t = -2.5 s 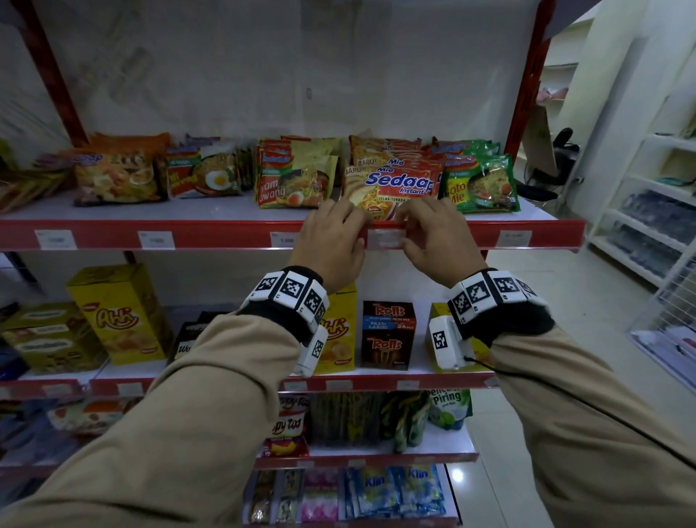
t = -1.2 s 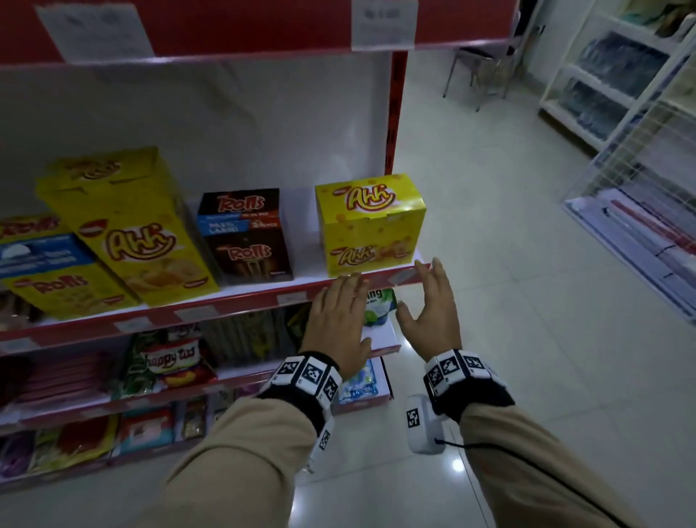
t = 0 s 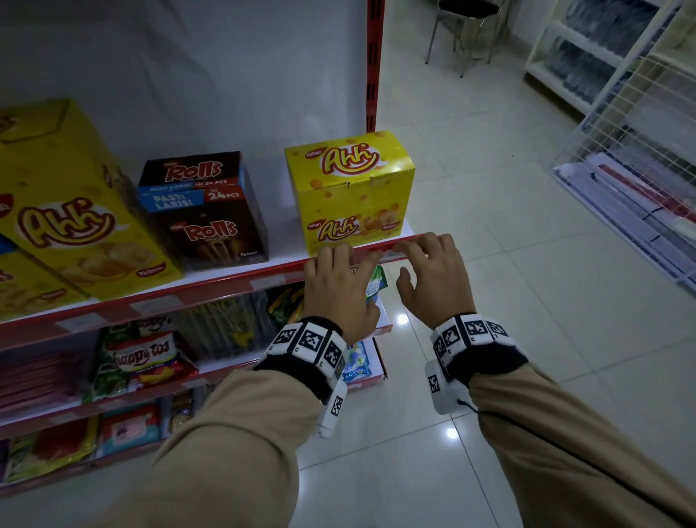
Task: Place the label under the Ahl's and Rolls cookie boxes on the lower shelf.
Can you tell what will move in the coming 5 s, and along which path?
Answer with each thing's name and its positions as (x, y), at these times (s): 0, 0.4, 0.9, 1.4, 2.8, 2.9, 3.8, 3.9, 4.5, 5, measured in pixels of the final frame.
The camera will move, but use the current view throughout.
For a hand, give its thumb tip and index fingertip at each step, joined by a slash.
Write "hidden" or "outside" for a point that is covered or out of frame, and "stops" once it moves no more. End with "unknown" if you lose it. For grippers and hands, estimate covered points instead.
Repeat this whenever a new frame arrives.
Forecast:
small white price label: (389, 256) (390, 258) (383, 246) (375, 265) (366, 262) stops
left hand: (372, 299)/(371, 253) (373, 299)/(366, 259) (366, 258)/(360, 258) (363, 269)/(356, 266) (353, 271)/(347, 261) (354, 272)/(348, 262) (327, 281)/(341, 256) (318, 285)/(337, 257) (244, 302)/(264, 270) (297, 297)/(296, 269)
right hand: (410, 272)/(404, 252) (408, 256)/(404, 249) (383, 254)/(391, 238) (390, 252)/(379, 247) (382, 256)/(381, 256) (383, 258)/(381, 257) (387, 260)/(380, 248) (383, 264)/(374, 250) (307, 292)/(300, 273) (393, 279)/(382, 255)

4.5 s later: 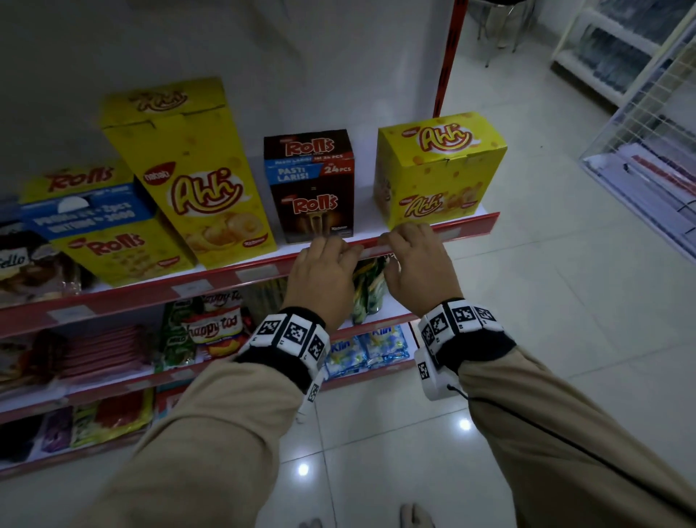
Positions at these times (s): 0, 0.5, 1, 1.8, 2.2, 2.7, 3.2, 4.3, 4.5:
small white price label: (372, 251) (372, 251) (372, 251) (372, 251) (372, 251) (372, 251) (355, 233) (329, 249) (332, 257)
left hand: (341, 271)/(356, 243) (388, 268)/(385, 242) (430, 275)/(436, 232) (331, 283)/(338, 253) (335, 291)/(342, 252) (331, 286)/(335, 257) (333, 254)/(330, 250) (314, 269)/(313, 249) (314, 270)/(314, 256)
right hand: (397, 264)/(388, 246) (477, 253)/(463, 232) (485, 249)/(466, 229) (393, 276)/(378, 250) (389, 279)/(377, 257) (371, 260)/(369, 246) (365, 245)/(367, 229) (349, 244)/(342, 241) (350, 251)/(345, 245)

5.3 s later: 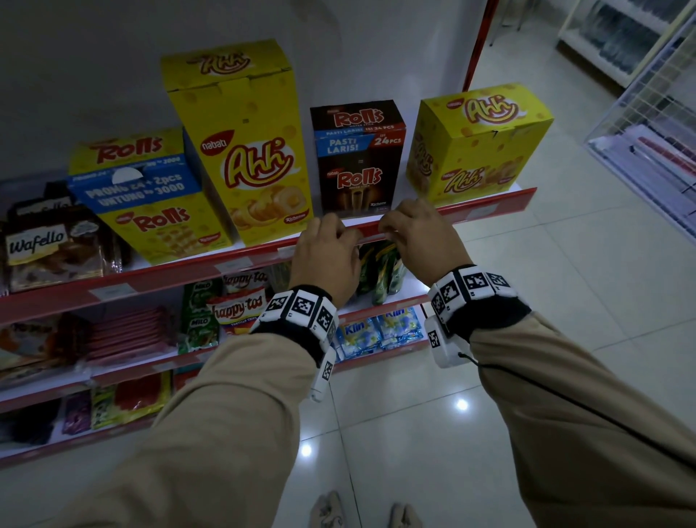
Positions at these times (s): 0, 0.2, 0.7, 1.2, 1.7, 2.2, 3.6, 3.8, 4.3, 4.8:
left hand: (352, 249)/(350, 238) (349, 251)/(350, 236) (355, 244)/(354, 231) (462, 243)/(464, 211) (472, 235)/(472, 210) (474, 240)/(472, 213) (473, 205)/(465, 211) (475, 207)/(466, 211) (485, 222)/(475, 199) (483, 223)/(474, 206)
right hand: (393, 232)/(387, 229) (392, 232)/(387, 228) (447, 232)/(440, 217) (505, 221)/(501, 205) (505, 217)/(500, 209) (500, 218)/(497, 211) (509, 209)/(499, 189) (499, 210)/(490, 203) (507, 199)/(500, 197) (507, 208)/(501, 207)

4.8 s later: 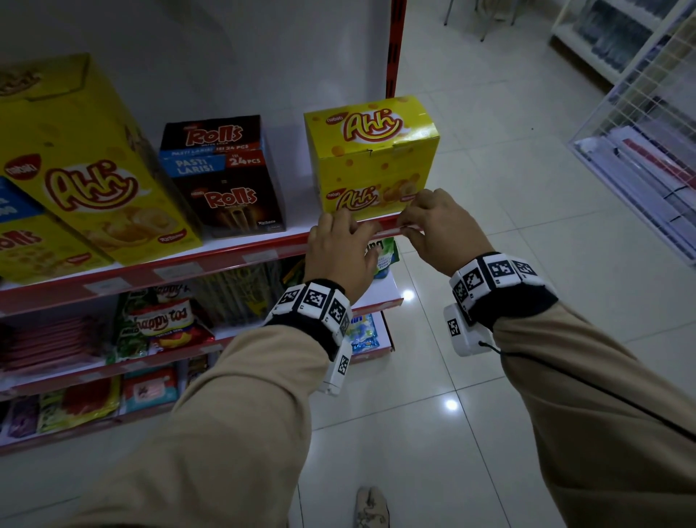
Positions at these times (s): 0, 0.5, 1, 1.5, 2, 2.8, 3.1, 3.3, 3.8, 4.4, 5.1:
small white price label: (178, 271) (178, 271) (178, 271) (178, 271) (178, 271) (178, 271) (178, 271) (178, 271) (178, 271) (178, 271) (158, 271)
left hand: (376, 245)/(371, 226) (375, 246)/(368, 232) (373, 248)/(368, 229) (366, 250)/(364, 231) (332, 264)/(337, 240) (151, 323)/(156, 281) (139, 320)/(143, 275) (137, 318)/(143, 273) (141, 318)/(151, 274) (138, 317)/(142, 278) (124, 281)/(128, 279)
right hand: (406, 228)/(403, 226) (408, 230)/(404, 225) (406, 227)/(407, 224) (409, 226)/(407, 223) (399, 240)/(396, 226) (221, 304)/(214, 265) (204, 289)/(210, 260) (199, 284)/(207, 261) (185, 291)/(182, 267) (179, 280)/(181, 268) (144, 277)/(162, 276)

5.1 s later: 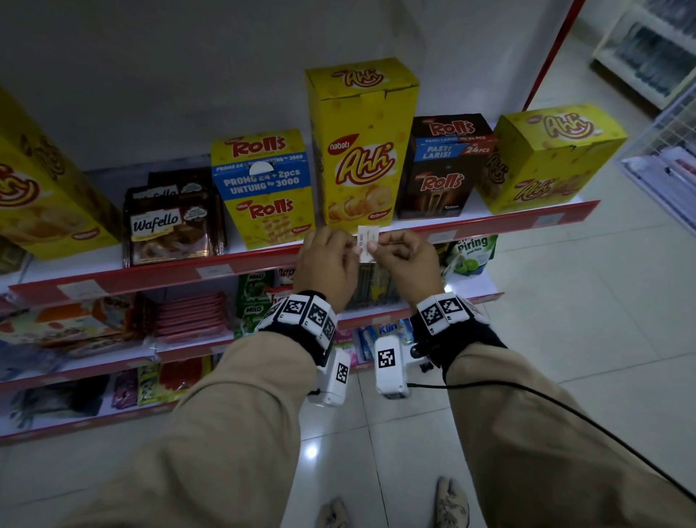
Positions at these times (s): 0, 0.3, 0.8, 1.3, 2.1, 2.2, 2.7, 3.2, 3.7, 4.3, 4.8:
small white price label: (368, 243) (366, 244) (366, 228) (368, 243) stops
left hand: (353, 248)/(348, 248) (350, 248)/(345, 248) (344, 254)/(347, 242) (348, 253)/(347, 243) (349, 256)/(347, 246) (349, 259)/(347, 246) (350, 259)/(347, 246) (348, 259)/(343, 247) (346, 262)/(344, 247) (345, 267)/(344, 247) (343, 270)/(345, 246)
right hand: (372, 245)/(380, 246) (372, 251)/(380, 229) (386, 223)/(383, 222) (385, 239)/(380, 234) (386, 247)/(383, 241) (386, 247)/(381, 241) (386, 245)/(382, 240) (389, 247)/(386, 242) (389, 248)/(389, 242) (394, 251)/(390, 242) (398, 256)/(390, 240)

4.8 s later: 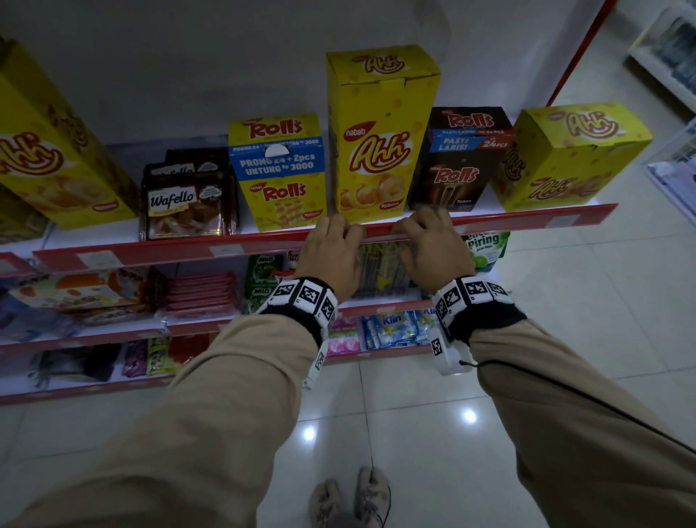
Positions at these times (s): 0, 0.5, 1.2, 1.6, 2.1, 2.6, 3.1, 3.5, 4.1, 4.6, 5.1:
small white price label: hidden hidden (316, 244) (316, 244) (309, 242) (302, 244) (293, 232) (298, 242) (297, 245) (291, 244) (291, 244)
left hand: (351, 257)/(354, 234) (339, 258)/(346, 233) (292, 274)/(306, 235) (297, 280)/(306, 239) (293, 257)/(296, 239) (292, 242)/(289, 243) (275, 248)/(280, 232) (278, 254)/(282, 239) (277, 258)/(282, 241) (262, 260)/(276, 241) (214, 286)/(229, 246)
right hand: (407, 247)/(400, 230) (395, 259)/(384, 231) (336, 265)/(331, 242) (332, 263)/(336, 243) (328, 230)/(332, 228) (310, 243)/(313, 234) (313, 229)/(311, 227) (314, 243)/(311, 231) (319, 245)/(318, 239) (314, 258)/(307, 240) (269, 268)/(263, 246)

